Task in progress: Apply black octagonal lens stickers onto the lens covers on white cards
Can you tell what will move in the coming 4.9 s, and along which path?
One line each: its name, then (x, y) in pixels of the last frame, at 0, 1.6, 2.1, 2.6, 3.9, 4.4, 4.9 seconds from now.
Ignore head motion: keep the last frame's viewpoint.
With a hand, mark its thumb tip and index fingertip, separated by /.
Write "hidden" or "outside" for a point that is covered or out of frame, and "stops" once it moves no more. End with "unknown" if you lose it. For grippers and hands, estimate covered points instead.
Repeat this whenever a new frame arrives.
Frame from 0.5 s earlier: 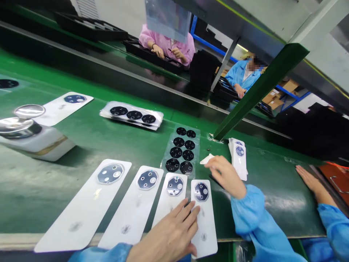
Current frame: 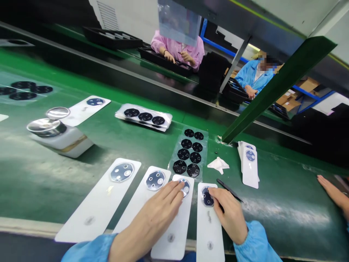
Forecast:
dispenser bottle with metal lid: (63, 137) (63, 137) (63, 137) (63, 137) (52, 140) (32, 73) (33, 72)
white card with octagonal lens cover: (102, 199) (102, 199) (97, 204) (95, 205) (91, 200) stops
left hand: (177, 200)/(182, 193) (95, 245)/(113, 236) (77, 192)/(88, 187) (95, 182)/(109, 179) (67, 149)/(34, 140) (44, 82)/(32, 79) unknown
right hand: (217, 198)/(208, 193) (206, 207)/(204, 197) unknown

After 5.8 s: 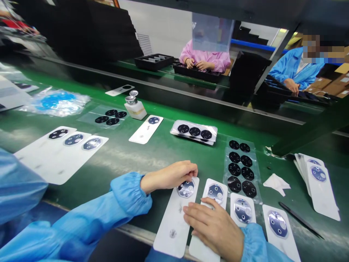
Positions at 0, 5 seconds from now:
stack of white cards: (318, 185) (314, 175)
right hand: (190, 232)/(182, 219) (304, 177)/(321, 177)

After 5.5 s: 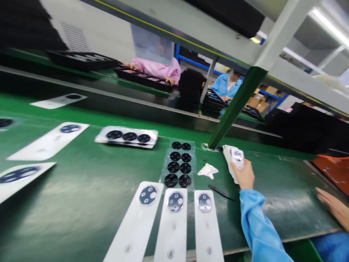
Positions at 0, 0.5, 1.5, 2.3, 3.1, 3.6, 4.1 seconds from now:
white card with octagonal lens cover: hidden outside (89, 240) (91, 235) stops

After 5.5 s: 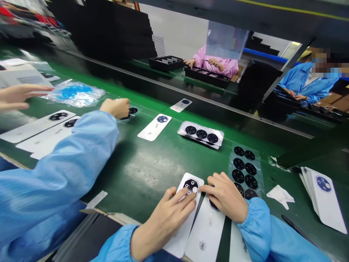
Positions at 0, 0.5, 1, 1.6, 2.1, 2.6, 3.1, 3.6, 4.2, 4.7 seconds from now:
blue protective film pieces: hidden hidden hidden hidden hidden hidden hidden (230, 253) outside outside
left hand: (189, 205)/(192, 207) (186, 199)/(200, 201) (213, 196)/(217, 204) (216, 184)/(225, 189) (219, 185)/(224, 190) (222, 188)/(226, 197) (219, 208)/(226, 212) (211, 241)/(220, 250) (244, 224)/(257, 220) (244, 220)/(253, 217)
right hand: (207, 191)/(201, 192) (228, 189)/(224, 190) (229, 237)/(217, 227) (232, 239)/(218, 227) (242, 249)/(222, 231) (238, 247)/(221, 230) (238, 249)/(221, 228) (254, 252)/(234, 228) outside (259, 259)/outside

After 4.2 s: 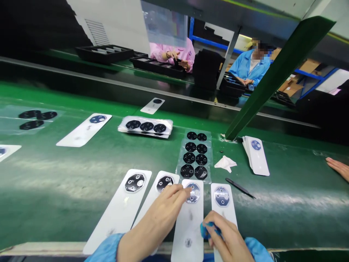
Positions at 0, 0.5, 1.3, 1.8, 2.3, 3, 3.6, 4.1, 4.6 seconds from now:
blue protective film pieces: (207, 231) (196, 242) (199, 238) (199, 238) (224, 233) (228, 239) (224, 240) (227, 240) (228, 239)
left hand: (181, 200)/(193, 192) (186, 197)/(196, 191) (188, 181)/(197, 185) (187, 200)/(198, 204) (200, 231)/(209, 238) (216, 197)/(227, 197) (218, 187)/(225, 189) (217, 184)/(225, 190) (225, 202)/(233, 208)
right hand: (210, 227)/(201, 228) (198, 224)/(195, 233) (202, 219)/(190, 210) (200, 220)/(190, 211) (215, 235)/(206, 216) (236, 236)/(228, 237) stops

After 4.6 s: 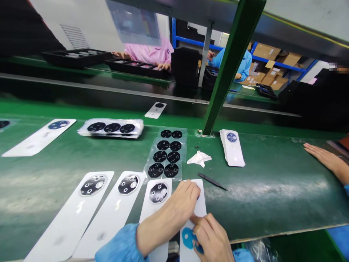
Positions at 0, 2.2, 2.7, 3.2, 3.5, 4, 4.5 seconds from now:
left hand: (190, 200)/(199, 205) (196, 261)/(201, 243) outside/(202, 240) outside/(203, 240) outside/(202, 240) outside/(202, 240) (196, 261)/(199, 245)

